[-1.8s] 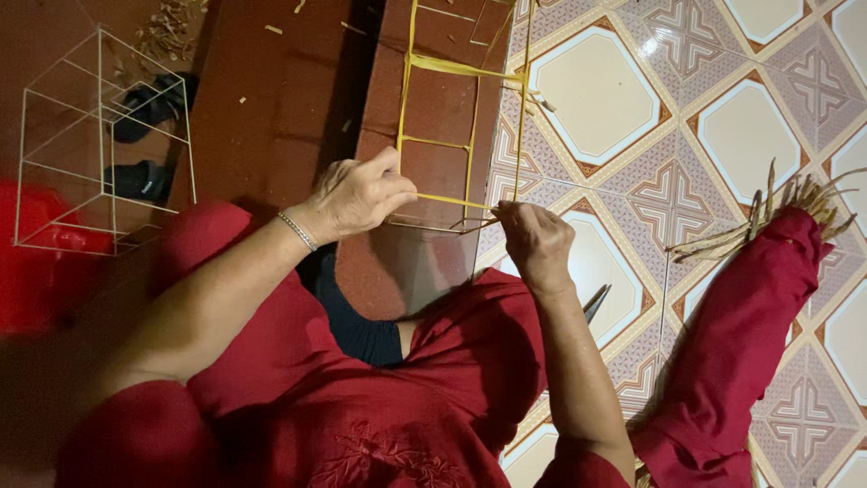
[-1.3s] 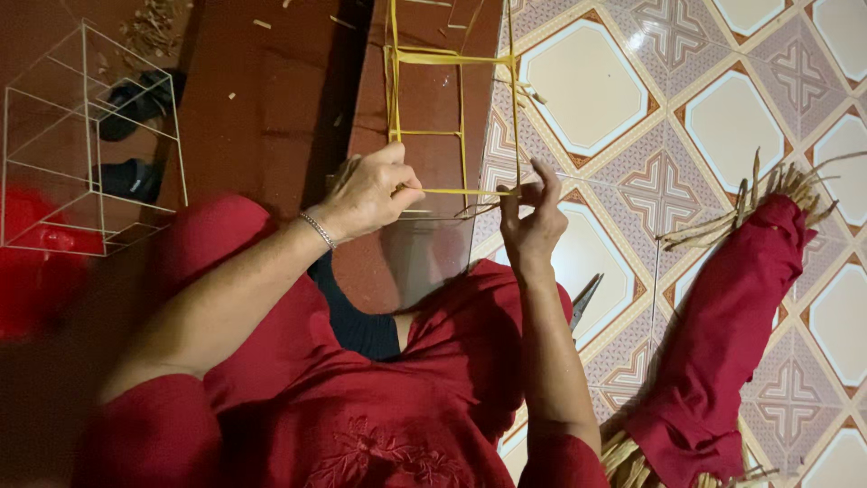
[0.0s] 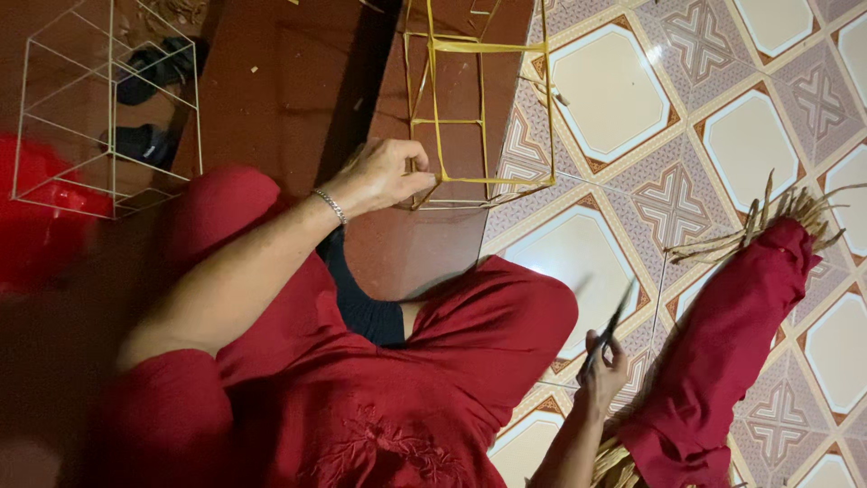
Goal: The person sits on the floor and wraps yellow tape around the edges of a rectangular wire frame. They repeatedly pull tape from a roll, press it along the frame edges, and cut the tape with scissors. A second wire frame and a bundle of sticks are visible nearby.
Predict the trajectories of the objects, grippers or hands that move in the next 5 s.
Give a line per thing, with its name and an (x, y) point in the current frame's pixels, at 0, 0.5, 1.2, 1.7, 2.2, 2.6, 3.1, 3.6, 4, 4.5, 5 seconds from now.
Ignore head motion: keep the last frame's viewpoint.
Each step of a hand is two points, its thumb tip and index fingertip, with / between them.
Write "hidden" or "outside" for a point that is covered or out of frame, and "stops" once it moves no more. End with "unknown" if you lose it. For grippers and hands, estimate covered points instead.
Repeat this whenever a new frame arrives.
yellow-taped wire frame: (477, 84) (476, 80) (476, 80) (476, 80) (476, 80) (476, 80) (476, 80) (476, 58) (476, 65) (480, 70) (484, 71)
black scissors: (603, 339) (469, 297) (445, 244) (436, 246) (613, 314) (586, 332) (577, 305) (586, 316) stops
left hand: (431, 179)/(418, 173) (428, 176)/(418, 176) (426, 183)/(419, 184) (413, 188)/(408, 186) (433, 197)/(429, 196) (444, 186)/(437, 186) (434, 193)/(422, 192) (447, 212)/(445, 211) (445, 222)/(444, 221) stops
right hand: (592, 335)/(606, 334) (499, 317)/(461, 296) (459, 263)/(439, 241) (433, 264)/(433, 237) (601, 319)/(613, 307) (568, 339)/(593, 337) (566, 332)/(574, 330) (574, 167)/(575, 161) (458, 68)/(452, 61) (463, 73)/(452, 67) (534, 78)/(546, 77)

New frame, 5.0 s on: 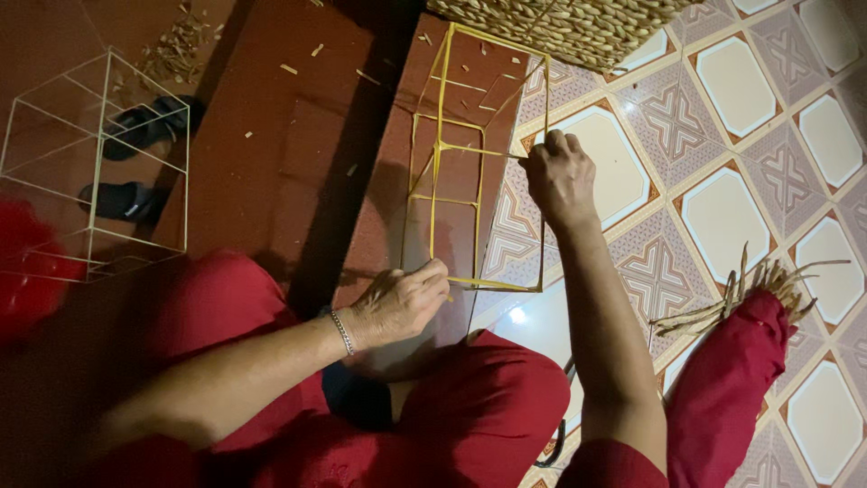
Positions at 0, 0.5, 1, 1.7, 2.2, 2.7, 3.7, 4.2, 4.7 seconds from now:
yellow-taped wire frame: (478, 159) (483, 168) (477, 192) (533, 165) (523, 164) (526, 180) (547, 186) (547, 179) (540, 172)
roll of yellow tape: hidden hidden hidden (343, 246) (361, 286) (411, 296) (504, 303) (533, 282) (534, 276)
left hand: (439, 304)/(432, 302) (433, 298)/(426, 294) (406, 313)/(399, 312) (327, 196)/(331, 198) (382, 259)/(383, 258) (431, 294)/(439, 281) (486, 345)/(507, 310) (545, 307)/(549, 289) (544, 304)/(536, 287)
right hand: (525, 160)/(536, 160) (546, 176)/(579, 142) (472, 286)/(475, 279) (577, 243)/(561, 241) (613, 196)/(585, 207) (641, 243)/(637, 225) (552, 292)/(561, 296) (588, 256)/(588, 258) (585, 248)/(605, 244)

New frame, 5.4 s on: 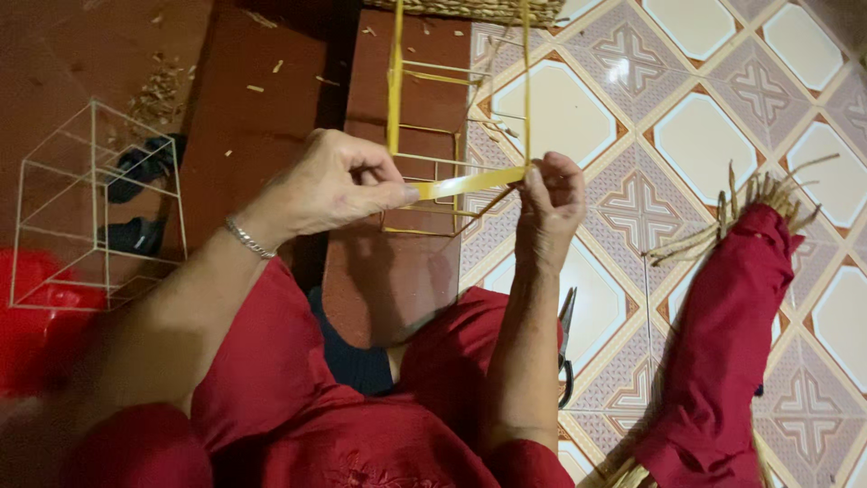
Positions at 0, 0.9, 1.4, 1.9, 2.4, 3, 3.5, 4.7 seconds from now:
yellow-taped wire frame: (458, 102) (456, 101) (463, 100) (460, 105) (455, 112) (457, 135) (455, 125) (442, 105)
roll of yellow tape: (377, 190) (328, 127) (335, 130) (340, 142) (345, 155) (386, 169) (352, 161) hidden
black scissors: (565, 350) (565, 350) (565, 350) (565, 350) (565, 350) (565, 350) (562, 346) (464, 323)
left hand: (411, 192)/(399, 195) (391, 148)/(400, 141) (409, 137)/(406, 143) (423, 151)/(408, 158) (417, 164)/(411, 170) (439, 172)/(419, 172) (442, 171)/(418, 170) (408, 173)/(405, 171)
right hand: (534, 171)/(551, 157) (529, 172)/(523, 163) (517, 165)/(522, 167) (533, 157)/(536, 155) (538, 157)/(544, 129) (589, 272)/(585, 267) (543, 363)/(558, 358) (514, 361)/(470, 317)

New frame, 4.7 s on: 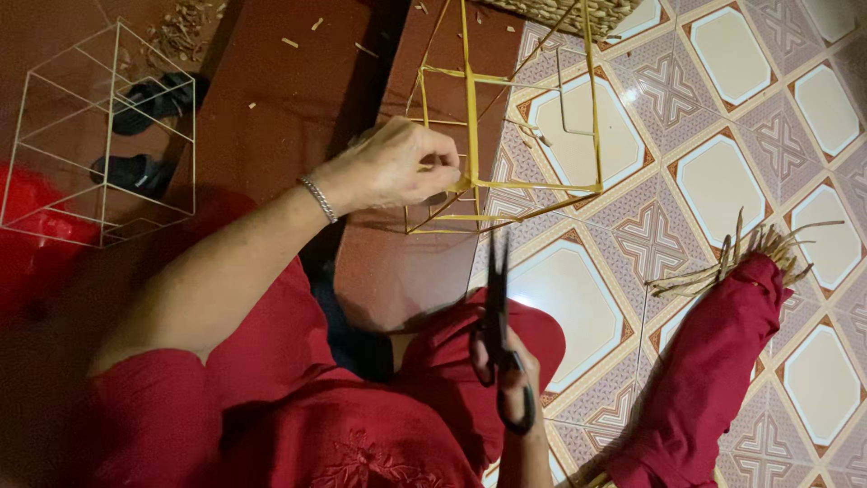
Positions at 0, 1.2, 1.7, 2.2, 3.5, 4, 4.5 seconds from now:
roll of yellow tape: hidden (389, 200) (392, 162) (398, 161) (382, 157) (385, 146) (424, 87)
black scissors: (499, 339) (458, 265) (387, 268) (395, 249) (392, 272) stops
left hand: (453, 173)/(449, 169) (422, 169)/(421, 171) (374, 95)/(378, 99) (377, 90)/(382, 99) (411, 182)/(430, 163) (401, 161)/(407, 148) (456, 75)/(440, 57)
right hand: (524, 376)/(480, 322) (469, 291)/(451, 252) (393, 290)/(409, 255) (401, 277)/(415, 242) (443, 179)/(452, 172) (505, 136)/(509, 147) (566, 94)/(574, 95)

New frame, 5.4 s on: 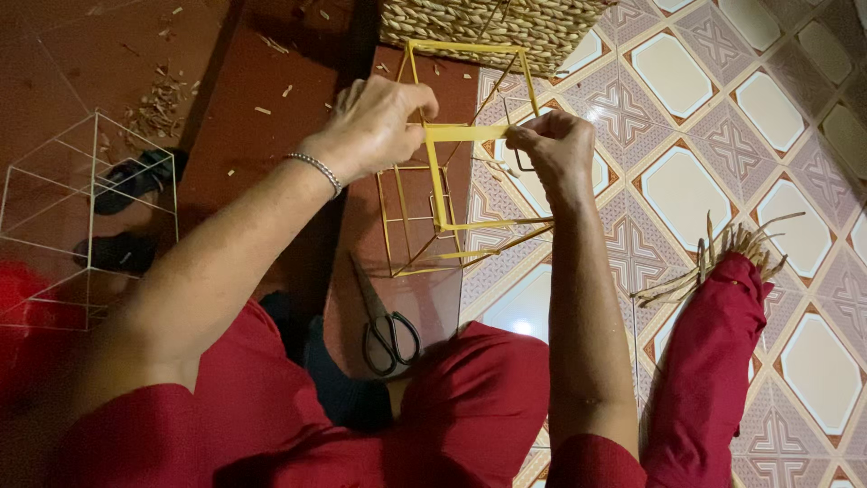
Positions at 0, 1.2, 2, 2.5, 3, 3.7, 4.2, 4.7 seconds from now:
black scissors: (379, 316) (379, 316) (379, 316) (375, 318) (376, 313) (378, 313) (441, 344) (490, 276)
left hand: (416, 127)/(427, 121) (427, 135)/(425, 132) (436, 136)/(431, 133) (439, 117)/(423, 119) (431, 139)/(427, 131) (426, 140)/(418, 139) stops
right hand: (517, 133)/(520, 132) (494, 134)/(504, 138) (497, 140)/(527, 105) (367, 344)/(382, 317) (354, 346)/(371, 306) (391, 327)/(397, 297) (442, 366)/(445, 337) (478, 303)/(502, 266)

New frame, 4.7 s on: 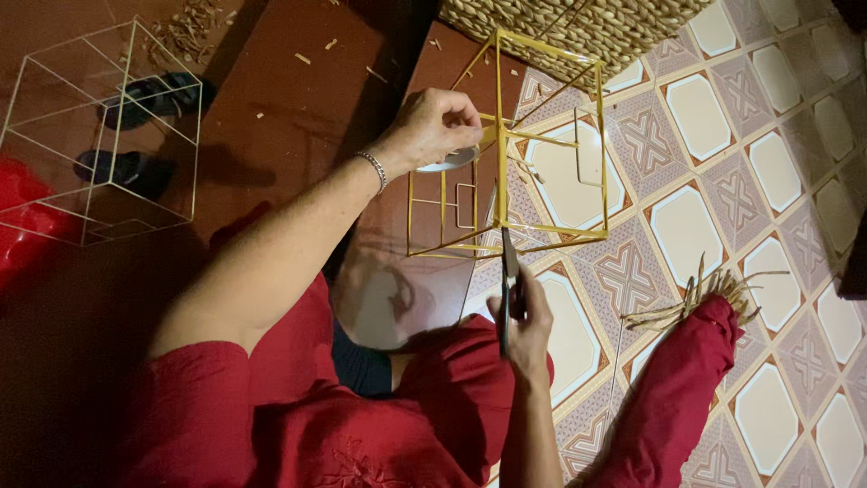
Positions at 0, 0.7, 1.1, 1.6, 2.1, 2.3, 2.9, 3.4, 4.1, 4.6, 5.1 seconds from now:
yellow-taped wire frame: (512, 149) (512, 149) (512, 149) (512, 149) (507, 157) (504, 161) (508, 162) (509, 168) (508, 168) (541, 177) (553, 214)
roll of yellow tape: (447, 155) (451, 163) (446, 166) (434, 177) (457, 182) (424, 189) (434, 198) (444, 206) (420, 179) (367, 204) (413, 271)
black scissors: (511, 278) (499, 208) (499, 208) (501, 293) (569, 371) (578, 373) (547, 379) hidden hidden (555, 384) (555, 384)
left hand: (480, 135)/(471, 133) (476, 142)/(476, 136) (475, 149)/(469, 145) (468, 142)/(464, 144) (497, 142)/(490, 142) (470, 156)/(465, 155) (473, 197)/(466, 188) (470, 204)/(462, 199) (448, 166)/(438, 164) (399, 213)/(389, 204) (449, 271)/(440, 265)
right hand: (491, 300)/(518, 270) (487, 229)/(510, 196) (489, 227)/(504, 207) (485, 322)/(512, 291) (550, 378)/(571, 370) (559, 383)/(580, 383) (535, 384)/(551, 380) (570, 286)/(578, 272) (508, 246)/(521, 247) (623, 216)/(624, 222) (697, 190)/(710, 198)

